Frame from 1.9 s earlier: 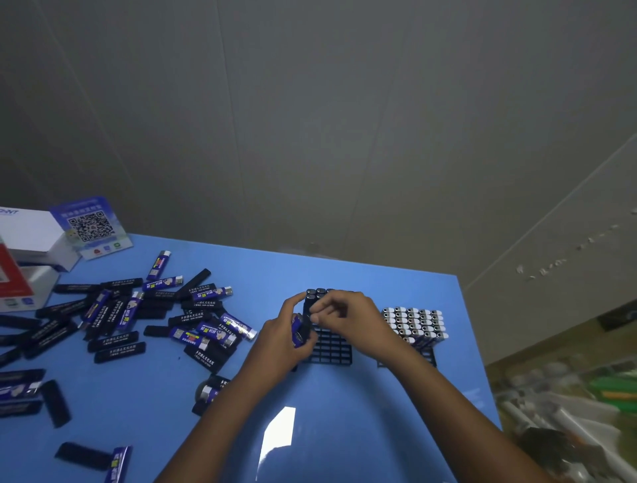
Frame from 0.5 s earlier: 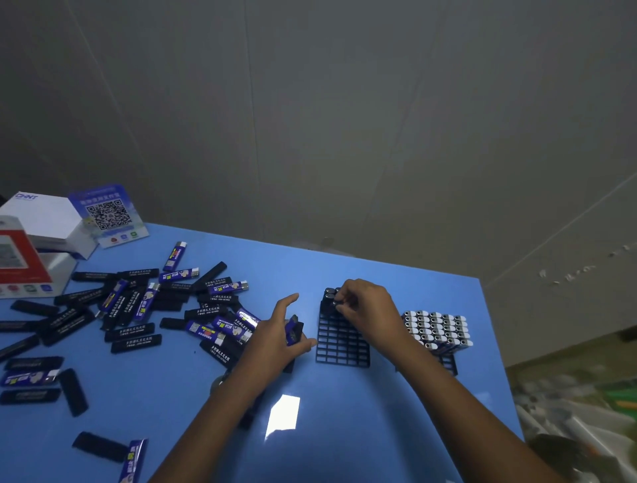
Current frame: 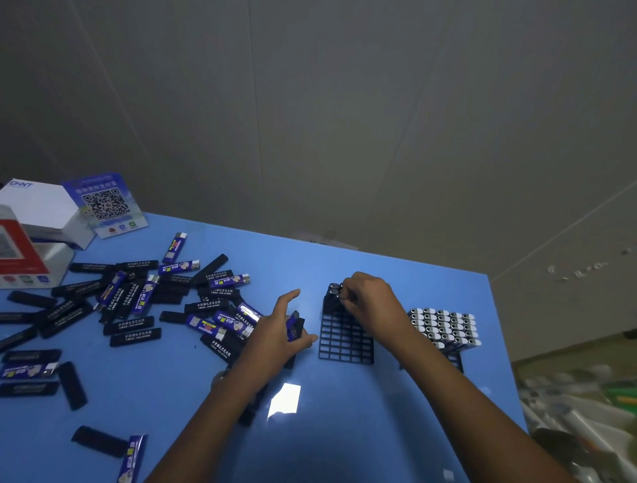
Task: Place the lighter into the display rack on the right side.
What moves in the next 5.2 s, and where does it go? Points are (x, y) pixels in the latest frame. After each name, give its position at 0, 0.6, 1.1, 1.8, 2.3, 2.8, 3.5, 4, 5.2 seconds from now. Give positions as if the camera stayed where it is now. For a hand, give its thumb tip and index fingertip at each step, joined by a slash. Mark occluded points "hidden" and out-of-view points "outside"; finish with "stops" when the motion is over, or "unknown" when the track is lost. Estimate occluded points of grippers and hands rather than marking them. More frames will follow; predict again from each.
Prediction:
black lighter: (299, 328) (301, 328) (334, 330) (350, 324) (357, 311) (348, 302) (348, 301) (351, 300) hidden
purple lighter with white top: (292, 323) (293, 322) (323, 329) (302, 325) (298, 317) (291, 314) (295, 317) (298, 317) (415, 372)
left hand: (316, 334)/(299, 288) (321, 337)/(303, 287) (357, 351)/(341, 290) (331, 353)/(312, 299) (322, 337)/(306, 289) (316, 332)/(298, 287) (319, 334)/(303, 290) (322, 335)/(308, 290) (424, 392)/(410, 333)
right hand: (349, 299)/(348, 303) (343, 306)/(337, 299) (341, 331)/(341, 319) (360, 318)/(353, 308) (351, 307)/(362, 305) (348, 296)/(351, 299) (348, 294)/(352, 298) (349, 300)/(350, 295) (444, 370)/(447, 368)

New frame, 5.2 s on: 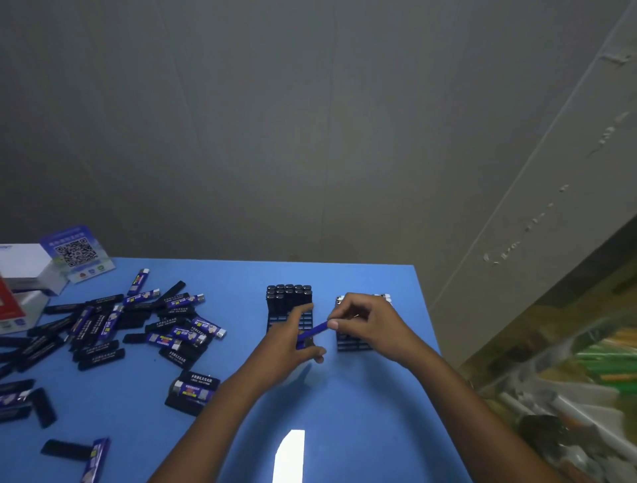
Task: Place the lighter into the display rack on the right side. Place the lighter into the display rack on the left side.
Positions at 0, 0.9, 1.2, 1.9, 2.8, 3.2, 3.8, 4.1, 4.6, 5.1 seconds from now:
purple lighter with white top: (315, 331) (402, 330) (393, 328) (371, 328) hidden hidden hidden hidden (368, 327) (368, 327)
purple lighter with white top: (301, 344) (345, 379) (338, 368) (319, 346) (342, 339) (340, 343) (369, 313) (383, 315) (386, 323) (382, 325)
left hand: (326, 348)/(316, 306) (375, 377)/(349, 332) (365, 365)/(344, 324) (342, 344)/(329, 311) (359, 348)/(349, 305) (356, 354)/(348, 309) (320, 333)/(296, 295) (328, 331)/(309, 295) (337, 340)/(312, 293) (336, 333)/(312, 288)
right hand: (330, 322)/(334, 320) (412, 350)/(399, 318) (399, 326)/(397, 320) (379, 330)/(377, 325) (357, 327)/(360, 326) (346, 339)/(352, 333) (378, 337)/(377, 314) (387, 334)/(377, 297) (389, 325)/(389, 319) (384, 327)/(387, 323)

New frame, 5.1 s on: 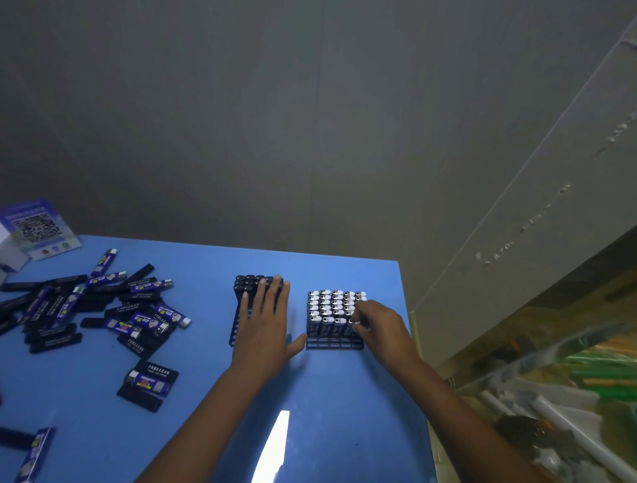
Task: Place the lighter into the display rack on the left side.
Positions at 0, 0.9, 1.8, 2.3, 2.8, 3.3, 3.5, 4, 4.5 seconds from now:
bunch of black lighters: (52, 308) (52, 308) (52, 308) (52, 308) (52, 308) (52, 308) (52, 308) (63, 296) (73, 296)
left hand: (304, 332)/(281, 282) (285, 369)/(249, 313) outside outside outside (36, 348)/outside (48, 336)/(18, 278) (50, 327)/(55, 271) (50, 327)/(58, 290)
right hand: (357, 328)/(360, 325) (337, 357)/(347, 308) outside/(120, 414) outside (2, 351)/(32, 291) (41, 312)/(71, 266) (65, 307)/(88, 272) (79, 288)/(98, 256) (94, 287)/(104, 263)

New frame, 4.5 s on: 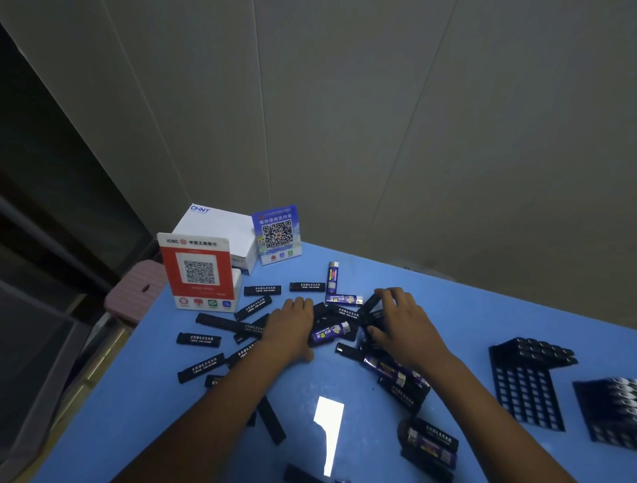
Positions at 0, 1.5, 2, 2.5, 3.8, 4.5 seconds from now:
bunch of black lighters: (316, 317) (354, 345) (486, 421) (564, 476) (514, 394) (520, 395)
black lighter: hidden (377, 323) (511, 413) (602, 473) (576, 370) (565, 368)
left hand: (308, 351)/(307, 310) (353, 373)/(351, 297) (488, 456)/(491, 365) outside/(568, 412) (525, 416)/(510, 341) (537, 420)/(517, 346)
right hand: (370, 325)/(373, 296) (416, 347)/(423, 312) (543, 410)/(536, 397) outside (577, 375)/(583, 369) (571, 375)/(569, 368)

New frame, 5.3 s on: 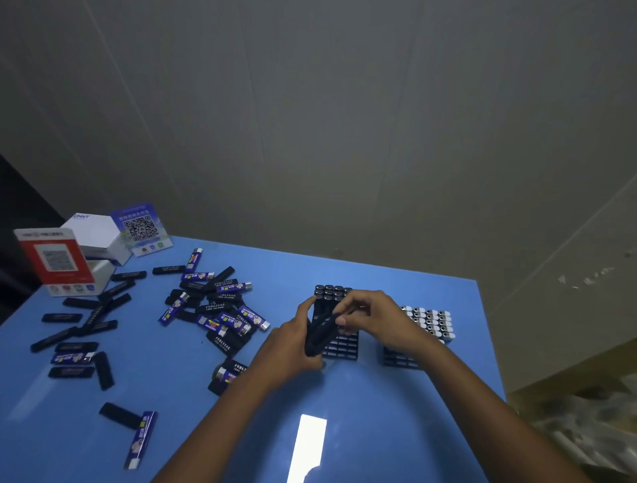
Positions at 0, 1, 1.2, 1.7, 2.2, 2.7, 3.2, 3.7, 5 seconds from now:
bunch of black lighters: (318, 337) (306, 333) (308, 333) (304, 331) (303, 329) (304, 329) (313, 333) (314, 335) (307, 336)
black lighter: (326, 327) (353, 293) (353, 312) (351, 306) (347, 302) (346, 302) hidden hidden hidden
black lighter: hidden hidden hidden hidden hidden hidden (318, 316) (324, 317) (358, 299)
left hand: (322, 358)/(316, 293) (312, 349)/(305, 289) (313, 349)/(305, 290) (309, 345)/(301, 289) (309, 341)/(300, 288) (310, 342)/(302, 288) (320, 348)/(313, 290) (320, 351)/(315, 291) (312, 349)/(307, 292)
right hand: (340, 319)/(339, 314) (355, 310)/(352, 273) (358, 304)/(365, 294) (354, 310)/(354, 305) (358, 307)/(348, 296) (354, 309)/(348, 296) (327, 309)/(320, 302) (335, 307)/(334, 305) (360, 306)/(363, 298)

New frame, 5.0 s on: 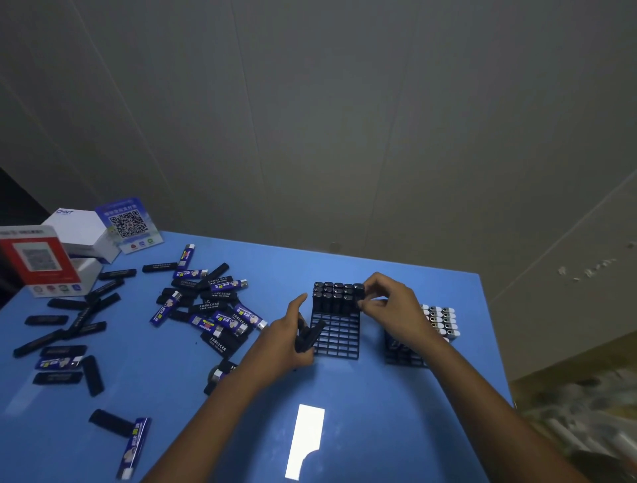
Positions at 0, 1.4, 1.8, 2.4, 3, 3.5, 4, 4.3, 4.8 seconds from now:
bunch of black lighters: (307, 337) (301, 338) (297, 344) (289, 338) (289, 337) (286, 337) (280, 334) stops
black lighter: (314, 334) (310, 334) (309, 341) (316, 325) (329, 297) (322, 297) (324, 302) (320, 302) (319, 301)
left hand: (312, 351)/(306, 290) (309, 351)/(301, 292) (307, 358)/(300, 296) (301, 348)/(296, 293) (301, 345)/(295, 294) (297, 345)/(289, 294) (289, 342)/(282, 294) stops
right hand: (362, 304)/(365, 297) (319, 333)/(314, 320) (317, 338)/(316, 331) (328, 314)/(335, 312) (341, 309)/(330, 294) (329, 308)/(326, 288) (323, 306)/(323, 295) (320, 311)/(317, 299) (321, 304)/(320, 298)

